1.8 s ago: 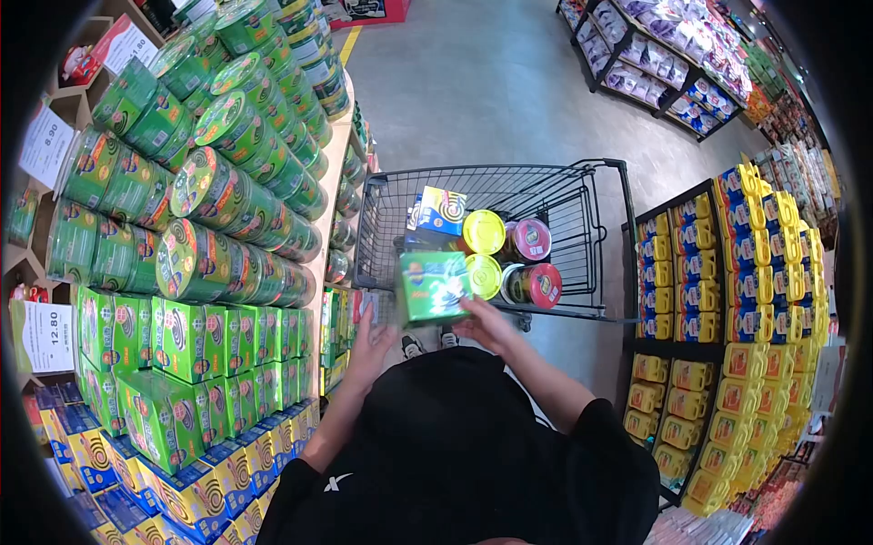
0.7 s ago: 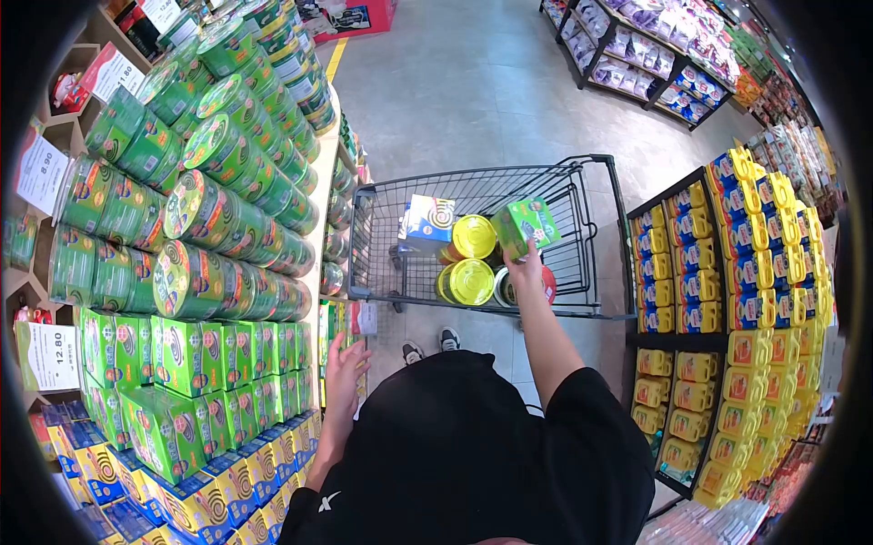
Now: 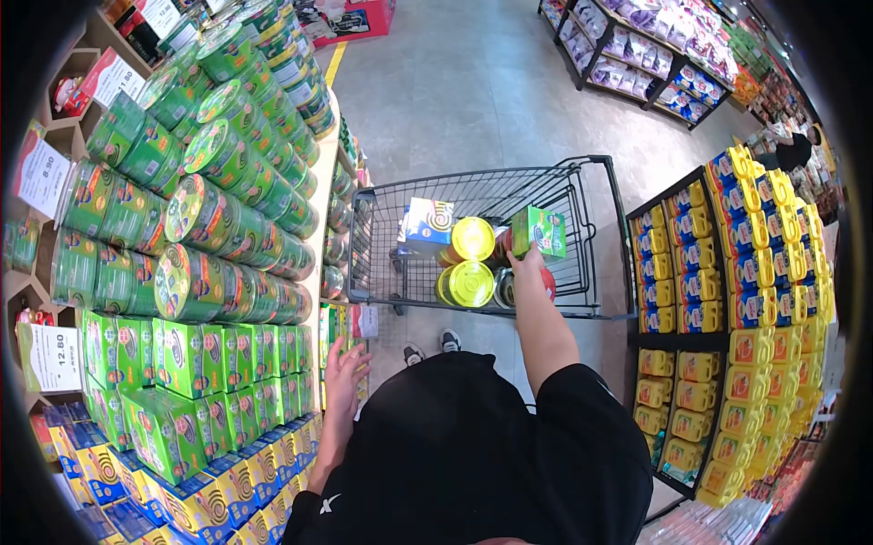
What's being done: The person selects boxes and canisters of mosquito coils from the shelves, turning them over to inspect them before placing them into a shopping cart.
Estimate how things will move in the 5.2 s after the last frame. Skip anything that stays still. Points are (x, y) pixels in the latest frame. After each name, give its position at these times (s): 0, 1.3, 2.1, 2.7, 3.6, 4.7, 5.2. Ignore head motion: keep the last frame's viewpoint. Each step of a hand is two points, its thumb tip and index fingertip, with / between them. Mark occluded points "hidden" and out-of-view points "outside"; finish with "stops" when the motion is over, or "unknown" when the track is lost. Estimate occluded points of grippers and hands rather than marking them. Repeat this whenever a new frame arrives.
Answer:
green mosquito coil box: (164, 433) (164, 433) (153, 430) (162, 426) (296, 366) (546, 274) (548, 277)
left hand: (353, 354)/(344, 338) (204, 459)/(177, 482) (197, 463)/(176, 481) (210, 474)/(186, 488) (258, 405)/(266, 372) (350, 328)/(336, 304) (342, 334)/(333, 312)
right hand: (535, 241)/(532, 247) (183, 422)/(145, 389) (183, 433)/(154, 392) (177, 430)/(162, 381) (310, 349)/(319, 301) (563, 274)/(548, 282) (564, 282)/(554, 283)

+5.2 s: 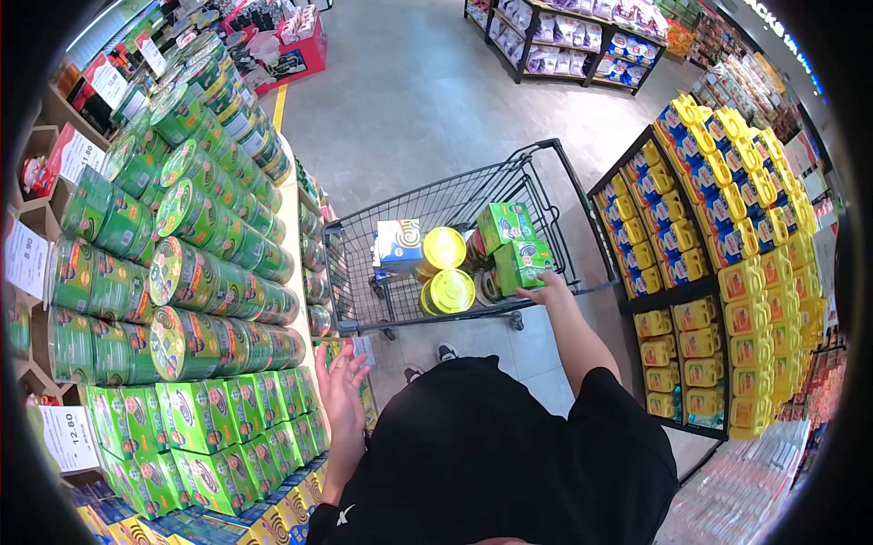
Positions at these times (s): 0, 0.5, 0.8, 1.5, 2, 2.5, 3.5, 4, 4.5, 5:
green mosquito coil canister with pale lid: (181, 343) (181, 343) (181, 343) (181, 343) (182, 338) (281, 345) (457, 279) (465, 283) stops
left hand: (337, 360)/(325, 344) (338, 365)/(323, 348) (314, 370)/(299, 358) (186, 343)/(139, 346) (201, 344)/(159, 332) (314, 370)/(258, 334) (367, 347)/(352, 332) (352, 363)/(341, 351) (333, 349)/(307, 334) (155, 285)/(150, 306)
right hand: (540, 268)/(531, 271) (519, 281)/(519, 285) (453, 314)/(458, 299) (446, 351)/(441, 325) (366, 341)/(361, 310) (289, 342)/(291, 326) (471, 279)/(467, 273) (477, 281)/(474, 275) (485, 279)/(485, 278) (488, 286)/(493, 281)

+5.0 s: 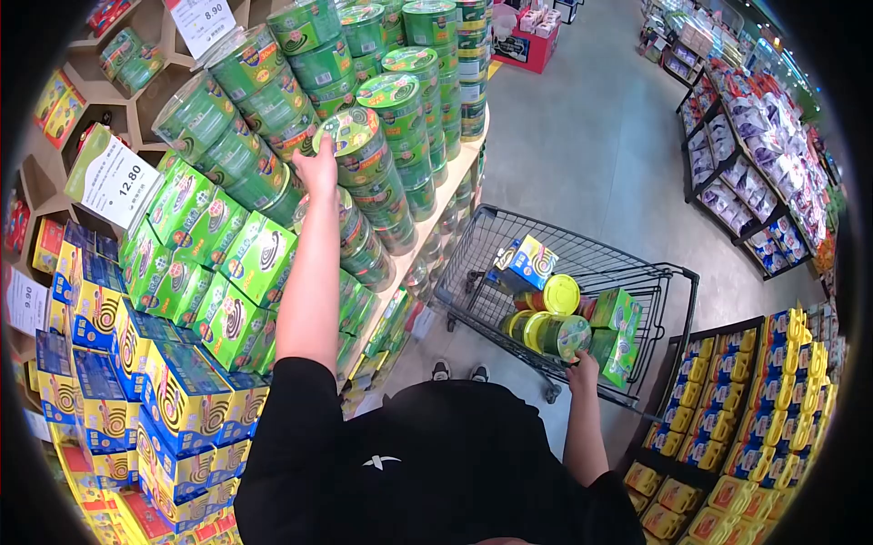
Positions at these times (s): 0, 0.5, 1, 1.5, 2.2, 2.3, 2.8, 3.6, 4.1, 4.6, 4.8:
green mosquito coil canister with pale lid: (351, 139) (354, 140) (364, 143) (376, 154) (459, 336) (462, 339) (497, 335) (567, 293) (567, 298) stops
left hand: (326, 135)/(302, 147) (330, 131)/(335, 131) (328, 133)/(335, 130) (336, 149)/(339, 144) (434, 336)/(428, 317) (438, 337)/(433, 318) (481, 330)/(472, 306) (472, 311)/(458, 298) (464, 315)/(449, 305) stops
right hand: (577, 350)/(581, 349) (570, 354)/(578, 348) (511, 284)/(518, 273) (387, 164)/(396, 164) (477, 343)/(483, 326) (480, 348)/(487, 332) (522, 326)/(524, 314) (585, 279)/(581, 266) (585, 282)/(577, 271) (583, 271)/(576, 277) (582, 267)/(579, 278)

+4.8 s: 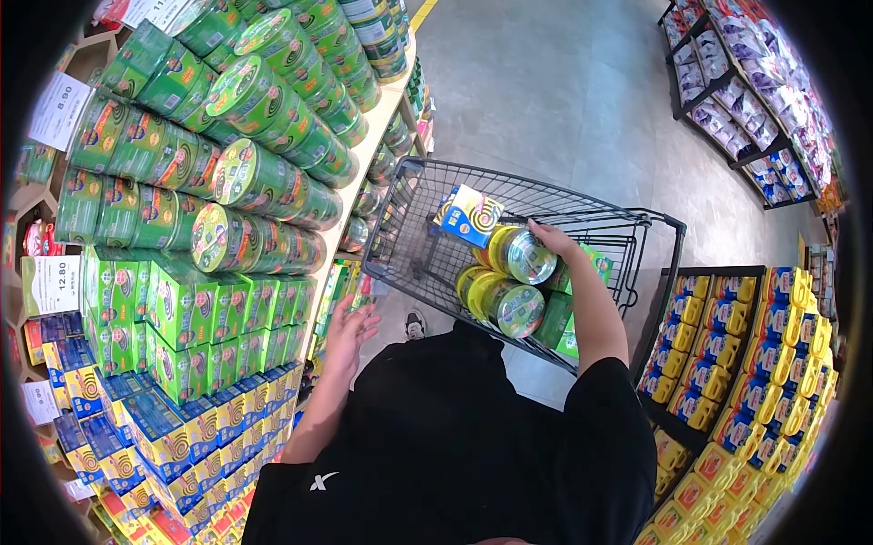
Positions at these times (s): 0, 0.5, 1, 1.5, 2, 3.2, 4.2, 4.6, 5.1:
green mosquito coil canister with pale lid: (525, 255) (528, 253) (523, 252) (554, 95) stops
black wire shopping cart: (521, 263) (521, 263) (521, 263) (521, 263) (517, 261) (547, 180) (549, 120) stops
left hand: (360, 311)/(353, 297) (351, 311)/(346, 296) (299, 259)/(286, 236) (387, 305)/(376, 274) (391, 308)/(389, 274) (431, 221)/(434, 187) (451, 163)/(448, 130) (415, 102)/(387, 80) (274, 82)/(214, 90)
right hand: (528, 222)/(530, 231) (539, 214)/(544, 223) (544, 243)/(556, 238) (526, 352)/(520, 355) (548, 344)/(544, 343) (582, 252)/(575, 252) (594, 189)/(585, 197) (596, 183)/(583, 205) (565, 188)/(562, 203)

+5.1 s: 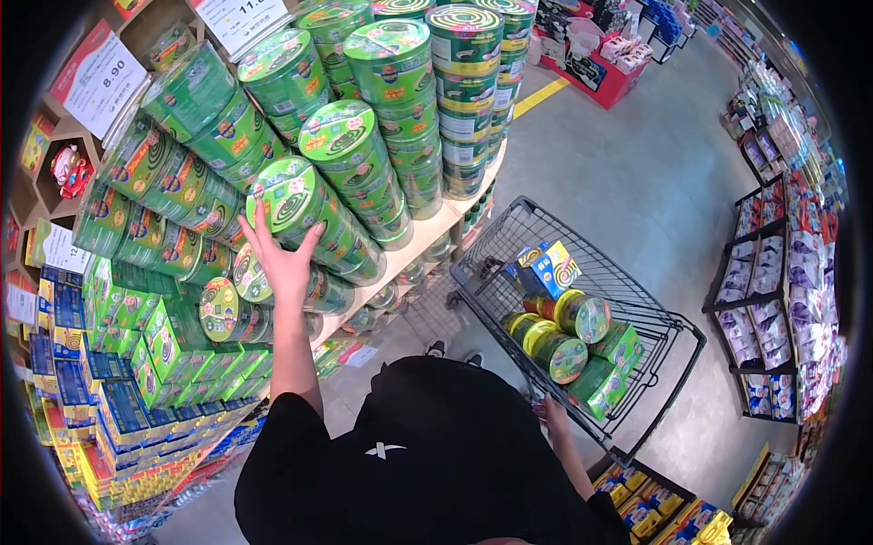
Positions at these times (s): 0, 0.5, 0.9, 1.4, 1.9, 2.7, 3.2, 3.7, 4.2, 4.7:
bright green mosquito coil canister: (291, 198) (288, 200) (286, 213) (395, 263) (483, 317) (483, 327) (479, 333) (480, 333) (498, 330) (584, 355)
left hand: (320, 227)/(257, 201) (312, 218)/(265, 202) (305, 234)/(263, 217) (405, 325)/(361, 262) (470, 368)/(465, 298) (457, 330)/(448, 287) (452, 334)/(443, 298) (456, 334)/(453, 310) (476, 320)/(475, 305) (574, 343)/(569, 324)
right hand: (546, 394)/(538, 402) (540, 395)/(534, 400) (538, 388)/(531, 392) (507, 314)/(501, 289) (509, 328)/(503, 304) (506, 337)/(508, 312) (501, 340)/(498, 326) (504, 340)/(503, 326) (529, 348)/(534, 335) (594, 403)/(590, 397)

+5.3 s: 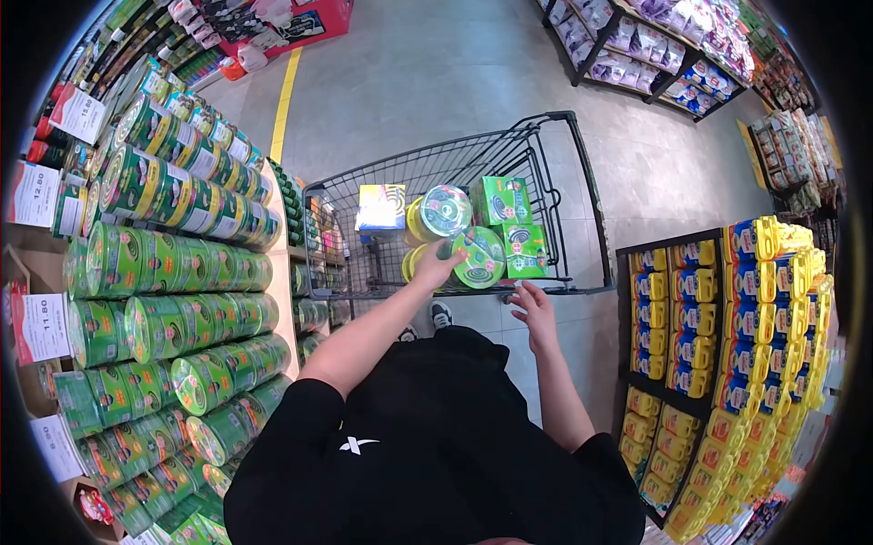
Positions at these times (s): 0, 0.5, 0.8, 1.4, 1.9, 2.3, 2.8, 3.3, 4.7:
bright green mosquito coil canister: (476, 258) (475, 262) (460, 265) (473, 260) stops
bright green mosquito coil canister: (153, 328) (153, 328) (153, 328) (147, 331) (200, 336) (291, 338) (351, 323) (443, 197) (458, 206)
left hand: (466, 254)/(444, 241) (434, 265)/(406, 248) (232, 306)/(192, 310) (160, 335)/(136, 341) (227, 375)/(183, 353) (310, 387)/(257, 349) (323, 329)/(329, 308) (423, 195)/(414, 187) (368, 212)/(345, 200)
right hand: (521, 290)/(520, 283) (507, 282)/(515, 266) (452, 271)/(454, 247) (422, 286)/(424, 262) (304, 333)/(301, 299) (309, 329)/(317, 300) (378, 321)/(389, 283) (550, 279)/(552, 262) (540, 238)/(536, 227)

